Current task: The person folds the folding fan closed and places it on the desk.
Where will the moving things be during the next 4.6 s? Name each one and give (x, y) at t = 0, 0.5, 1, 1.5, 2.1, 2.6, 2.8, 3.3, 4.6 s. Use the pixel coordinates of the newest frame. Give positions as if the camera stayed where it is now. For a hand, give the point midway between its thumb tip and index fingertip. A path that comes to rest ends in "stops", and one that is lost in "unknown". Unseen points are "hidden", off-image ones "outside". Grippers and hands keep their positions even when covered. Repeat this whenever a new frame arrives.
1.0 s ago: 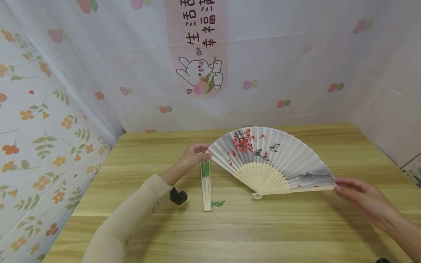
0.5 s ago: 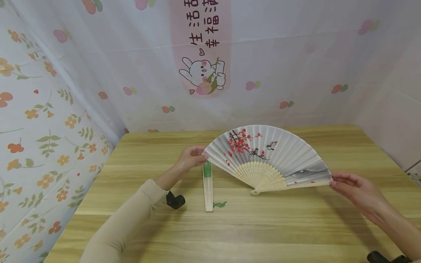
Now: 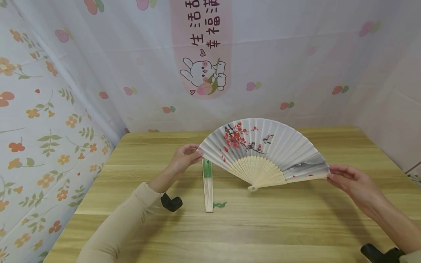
white folding fan with red blossoms: (261, 152) (255, 147) (249, 143) (245, 139) (243, 139) (241, 141) (241, 142) (241, 145) (244, 149)
left hand: (204, 150) (198, 149) (191, 147) (185, 144) (182, 144) (182, 144) (182, 144) (185, 144) (195, 141)
right hand: (333, 173) (328, 167) (320, 160) (316, 155) (312, 152) (307, 150) (307, 149) (304, 148) (300, 143)

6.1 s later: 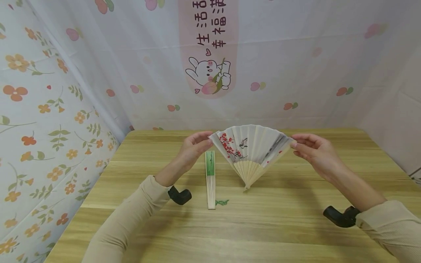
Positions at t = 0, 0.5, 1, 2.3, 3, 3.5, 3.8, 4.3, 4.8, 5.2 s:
white folding fan with red blossoms: (250, 152) (250, 153) (249, 154) (248, 155) (248, 162) (249, 167) (249, 170) stops
left hand: (214, 138) (219, 138) (221, 137) (228, 134) (230, 134) (233, 135) (235, 137) (237, 137) (238, 137) (241, 138)
right hand: (295, 140) (291, 140) (288, 139) (278, 138) (272, 137) (270, 138) (268, 139) (268, 142) stops

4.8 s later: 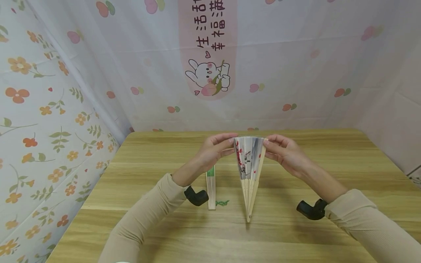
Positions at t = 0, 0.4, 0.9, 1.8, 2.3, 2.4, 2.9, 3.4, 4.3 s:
left hand: (237, 138) (240, 139) (241, 141) (244, 141) (246, 141) (246, 141) (247, 143) stops
right hand: (267, 143) (269, 143) (268, 144) (266, 144) (260, 142) (259, 142) (258, 143) (257, 145) (255, 147)

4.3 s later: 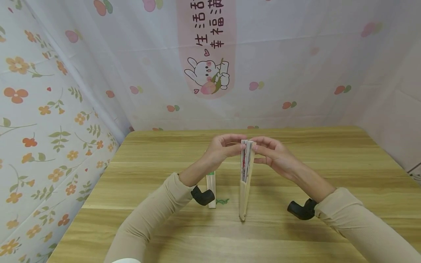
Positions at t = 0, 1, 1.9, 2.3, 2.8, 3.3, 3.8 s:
left hand: (248, 143) (248, 139) (243, 140) (242, 144) (241, 149) (241, 153) (240, 154)
right hand: (254, 145) (254, 140) (250, 142) (249, 144) (248, 148) (247, 152) (247, 153)

